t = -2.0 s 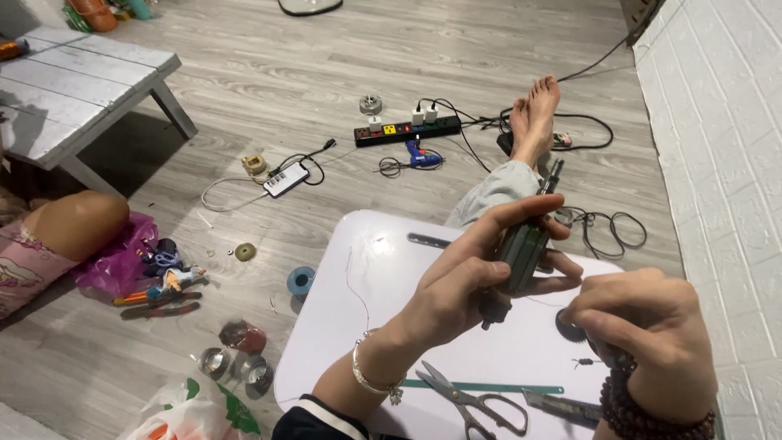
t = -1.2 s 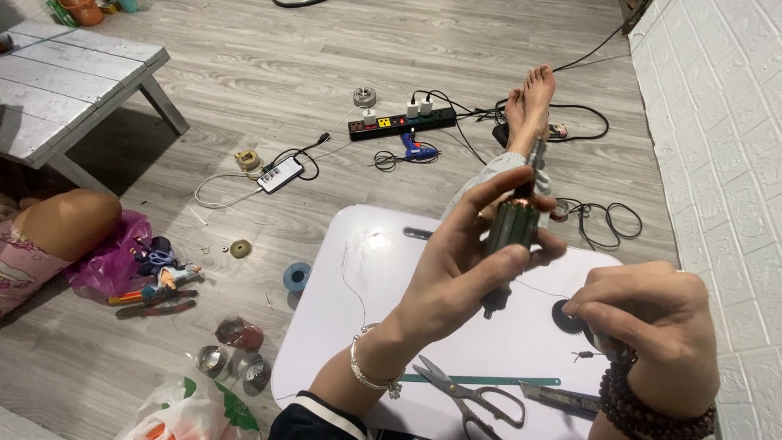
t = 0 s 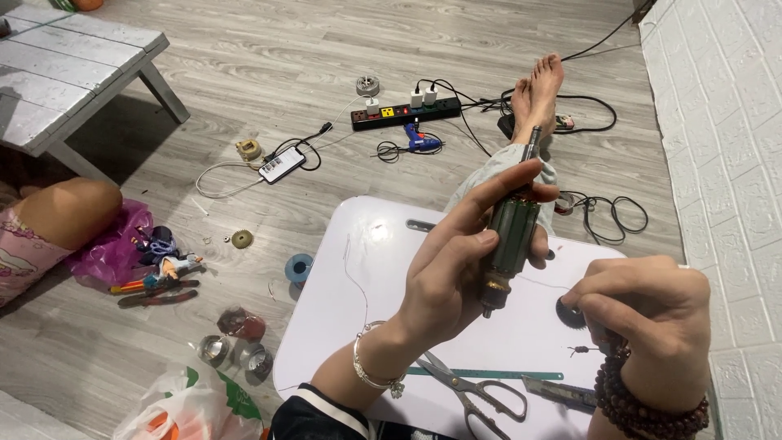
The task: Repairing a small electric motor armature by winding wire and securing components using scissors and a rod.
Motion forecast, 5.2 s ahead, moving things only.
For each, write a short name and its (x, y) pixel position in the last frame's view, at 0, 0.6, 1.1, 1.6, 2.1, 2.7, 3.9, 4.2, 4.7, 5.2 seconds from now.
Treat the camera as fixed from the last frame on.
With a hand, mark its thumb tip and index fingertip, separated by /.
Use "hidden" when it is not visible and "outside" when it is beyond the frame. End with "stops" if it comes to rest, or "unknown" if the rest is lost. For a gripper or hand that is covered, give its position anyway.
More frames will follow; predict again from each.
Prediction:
motor armature with green core and steel shaft: (513, 233) (487, 218) (494, 217) (519, 233) (530, 240) (532, 233) (523, 247) (528, 247) (544, 288) (542, 289)
metal multi-ring piece wound with copper wire: hidden (588, 331) (604, 322) (607, 318) (593, 319) (623, 326) (599, 304) (605, 303) (617, 318) (602, 303)
thin copper wire strand: (542, 284) (517, 286) (526, 283) (542, 292) (546, 297) (580, 281) (562, 262) (567, 263) hidden hidden
left hand: (494, 242)/(537, 166) (475, 228)/(498, 150) (493, 247)/(507, 157) (522, 298)/(538, 157) (540, 293)/(553, 166) (534, 281)/(556, 159) (552, 272)/(573, 212) (556, 278)/(577, 216) (570, 319)/(607, 265) (560, 325)/(599, 276)
right hand: (586, 301)/(576, 302) (540, 318)/(533, 312) (556, 296)/(553, 293) (559, 290)/(560, 289) (567, 294)/(568, 287) (625, 288)/(620, 282) (586, 258)/(580, 262) (594, 260)/(585, 263) (620, 281)/(610, 269) (612, 268)/(597, 263)

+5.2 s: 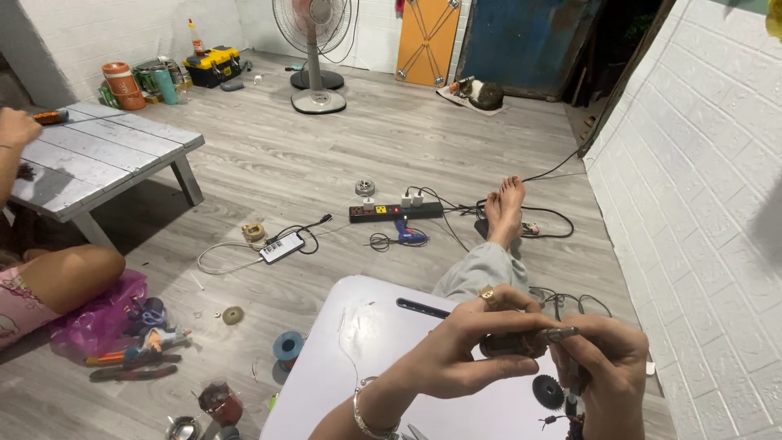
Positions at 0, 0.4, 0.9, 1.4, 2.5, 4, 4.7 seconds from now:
motor armature with green core and steel shaft: (513, 343) (521, 335) (525, 346) (514, 329) (500, 317) (508, 305) (532, 310)
metal multi-ring piece wound with copper wire: (567, 367) (571, 370) (567, 374) (562, 370) (536, 365) (554, 369) (555, 371)
left hand: (529, 374)/(552, 332) (527, 364)/(548, 325) (516, 362)/(535, 318) (510, 327)/(529, 279) (498, 309)/(517, 272) (493, 285)/(501, 254) (507, 304)/(495, 268)
right hand: (571, 336)/(559, 332) (569, 337)/(560, 337) (556, 345)/(553, 341) (551, 337)/(548, 335) (521, 333)/(511, 329) (529, 314)/(513, 326) (548, 313)/(533, 321)

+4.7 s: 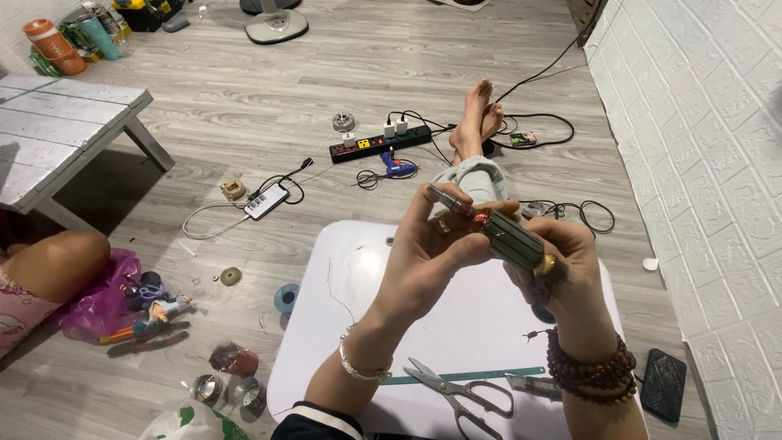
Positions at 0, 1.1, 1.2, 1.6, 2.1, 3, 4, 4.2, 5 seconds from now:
motor armature with green core and steel shaft: (511, 240) (475, 200) (470, 196) (451, 193) (467, 200) (472, 221) (489, 251) (479, 230) (500, 232)
metal multi-ring piece wound with copper wire: (539, 299) (509, 311) (512, 312) (498, 305) (526, 291) hidden hidden hidden hidden
left hand: (481, 237)/(467, 196) (449, 206)/(421, 174) (441, 207)/(412, 177) (431, 210)/(394, 181) (461, 225)/(419, 188) (481, 220)/(474, 167) (500, 250)/(505, 202) (486, 225)/(481, 172) (498, 254)/(495, 204)
right hand: (531, 239)/(515, 248) (481, 275)/(463, 275) (483, 278)/(463, 278) (484, 262)/(455, 263) (506, 243)/(504, 230) (504, 266)/(499, 275) (530, 253)/(526, 268) (510, 268)/(512, 279) (512, 291)/(505, 286)

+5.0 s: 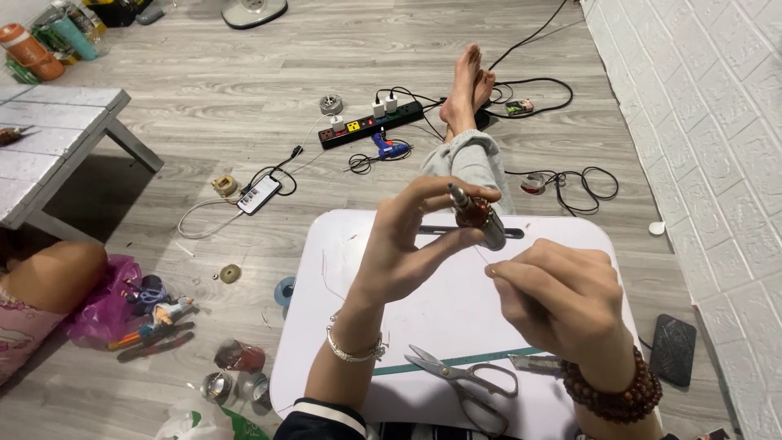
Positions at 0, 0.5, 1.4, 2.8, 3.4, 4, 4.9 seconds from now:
motor armature with green core and steel shaft: (481, 220) (515, 240) (545, 294) (513, 217) (497, 187) (456, 168) (456, 167)
metal multi-ring piece wound with copper wire: hidden (559, 311) hidden (514, 263) (509, 256) (497, 266) (493, 268)
left hand: (482, 243)/(473, 190) (492, 273)/(478, 229) (502, 306)/(482, 257) (500, 239)/(501, 189) (491, 212)/(485, 171) (452, 195)/(436, 158) (454, 193)/(436, 152)
right hand: (499, 280)/(492, 275) (538, 275)/(531, 275) (545, 260)/(537, 273) (484, 238)/(506, 227) (497, 237)/(507, 215) (478, 263)/(468, 255) (463, 256)/(459, 205)

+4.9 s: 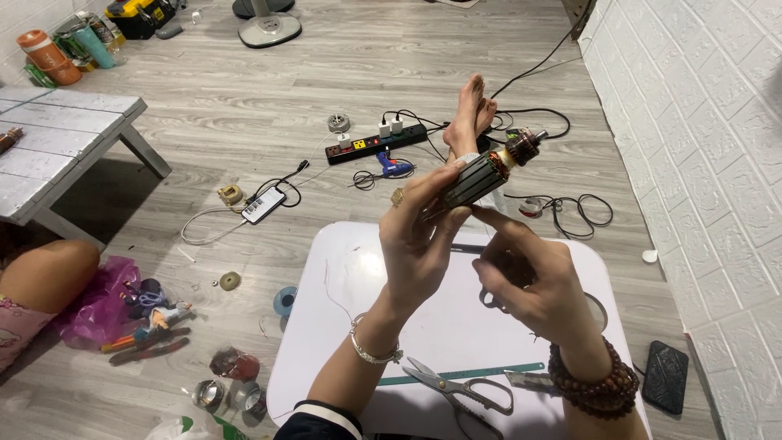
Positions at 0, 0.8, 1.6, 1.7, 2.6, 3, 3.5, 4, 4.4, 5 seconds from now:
motor armature with green core and steel shaft: (473, 182) (440, 175) (420, 162) (428, 155) (497, 192) (508, 203) (511, 231) (505, 225) (503, 212) (468, 242)
metal multi-ring piece wound with copper wire: (503, 279) (482, 283) (442, 286) (452, 283) (589, 189) (569, 177) (504, 253) (496, 257) (500, 247) (465, 271)
left hand: (470, 206)/(456, 167) (432, 201)/(419, 164) (422, 192)/(403, 153) (427, 187)/(408, 149) (491, 223)/(481, 183) (500, 234)/(492, 195) (499, 240)/(501, 208) (488, 221)/(491, 201) (495, 218)/(491, 192) (452, 231)/(456, 231)
right hand: (475, 266)/(474, 218) (461, 298)/(469, 257) (456, 304)/(446, 271) (467, 296)/(459, 262) (593, 210)/(618, 200) (573, 196)/(591, 182) (519, 247)/(499, 214) (506, 260)/(488, 235) (512, 256)/(499, 234) (475, 273)/(468, 257)

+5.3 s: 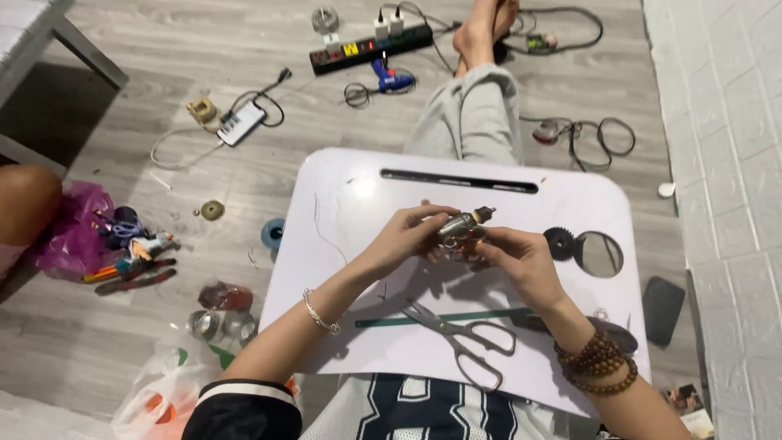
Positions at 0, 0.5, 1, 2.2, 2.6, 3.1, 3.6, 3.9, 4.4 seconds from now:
motor armature with green core and steel shaft: (456, 226) (432, 257) hidden hidden hidden hidden hidden hidden hidden
metal multi-ring piece wound with copper wire: (462, 246) (462, 254) (473, 246) (460, 269) (467, 262) (472, 264) stops
left hand: (445, 216)/(454, 214) (444, 240)/(446, 244) (445, 256)/(451, 254) (453, 249)/(456, 245) (457, 249)/(465, 246) (458, 257)/(465, 251) (463, 250)/(462, 246) (460, 250)/(462, 246) (467, 261)/(467, 256)
right hand: (477, 247)/(472, 234) (471, 258)/(466, 243) (486, 247)/(482, 232) (474, 274)/(461, 257) (483, 266)/(470, 251) (486, 262)/(477, 233) (489, 256)/(472, 244) (484, 257)/(469, 242) (487, 251)/(473, 249)

